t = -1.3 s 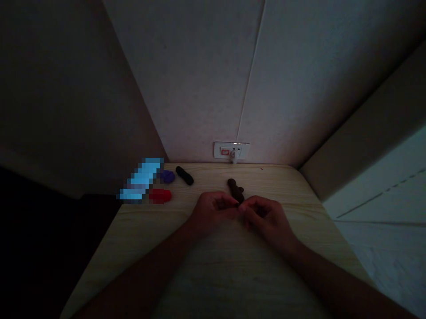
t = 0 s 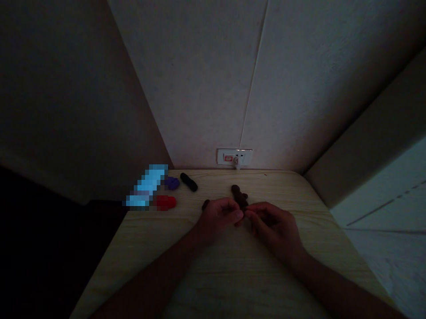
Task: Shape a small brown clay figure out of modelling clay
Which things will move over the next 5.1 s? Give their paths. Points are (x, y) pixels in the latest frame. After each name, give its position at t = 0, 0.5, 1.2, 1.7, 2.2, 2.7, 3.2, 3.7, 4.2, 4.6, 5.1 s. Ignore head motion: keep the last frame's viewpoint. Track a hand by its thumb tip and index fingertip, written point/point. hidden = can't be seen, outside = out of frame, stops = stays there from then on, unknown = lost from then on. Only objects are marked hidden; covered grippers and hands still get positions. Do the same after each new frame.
left hand: (245, 213)/(239, 216) (244, 212)/(240, 214) (245, 211)/(242, 205) (245, 214)/(239, 206) (245, 213)/(242, 211) (244, 213)/(241, 209) (243, 213)/(242, 210) (245, 214)/(241, 197) (243, 210)/(239, 211) (249, 221)/(243, 214) (245, 213)/(244, 208)
right hand: (246, 213)/(245, 213) (244, 216)/(244, 210) (247, 214)/(242, 208) (246, 217)/(241, 202) (245, 214)/(240, 215) (249, 214)/(241, 211) (243, 218)/(243, 217) (244, 217)/(241, 210) (248, 214)/(245, 209) (241, 221)/(247, 218) (241, 220)/(241, 211)

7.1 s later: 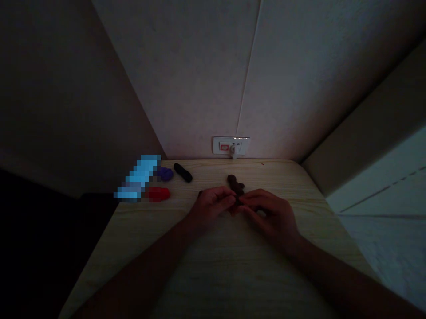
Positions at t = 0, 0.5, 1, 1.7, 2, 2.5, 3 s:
small piece of brown clay: (238, 201) (243, 209) hidden hidden hidden hidden hidden
left hand: (237, 197)/(238, 201) (245, 206)/(237, 213) (237, 193)/(237, 202) (235, 190)/(239, 199) (226, 171)/(256, 181) (209, 90)/(271, 69) (193, 45)/(227, 52)
right hand: (240, 208)/(238, 206) (236, 214)/(236, 207) (243, 204)/(236, 200) (244, 209)/(236, 200) (239, 215)/(229, 191) (269, 87)/(243, 50) (184, 141)/(246, 41)

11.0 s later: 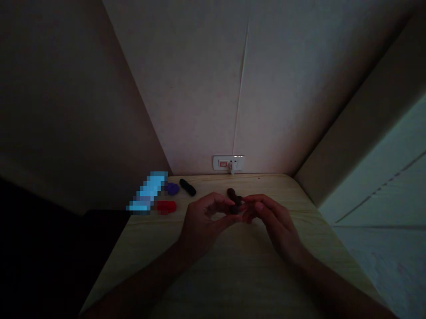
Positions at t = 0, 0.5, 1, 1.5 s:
small piece of brown clay: (234, 209) (236, 228) stops
left hand: (244, 217)/(234, 208) (246, 241)/(239, 229) (236, 230)/(237, 223) (225, 212)/(237, 212)
right hand: (254, 201)/(244, 202) (238, 226)/(237, 235) (241, 223)/(239, 233) (233, 232)/(234, 231)

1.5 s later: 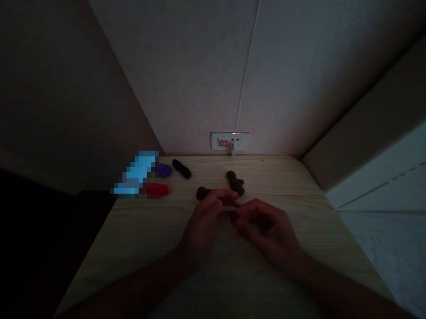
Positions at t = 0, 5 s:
left hand: (224, 199)/(238, 199) (241, 118)/(308, 108)

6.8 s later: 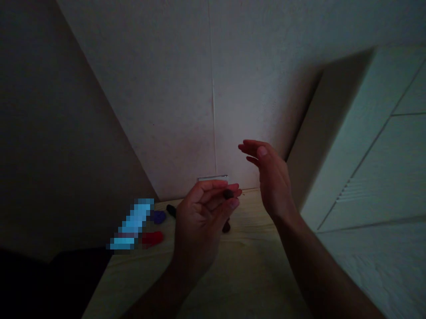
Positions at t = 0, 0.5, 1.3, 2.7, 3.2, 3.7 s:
small piece of brown clay: (228, 194) (227, 199) (217, 185) hidden hidden hidden
left hand: (240, 196)/(230, 186) (239, 206)/(227, 198) (217, 180)/(226, 176) (182, 174)/(207, 170) (183, 175)/(222, 172) unknown
right hand: (261, 146)/(243, 144) (252, 150)/(233, 155) (254, 150)/(232, 157) (191, 219)/(181, 197) (168, 247)/(174, 183) (151, 294)/(158, 200)

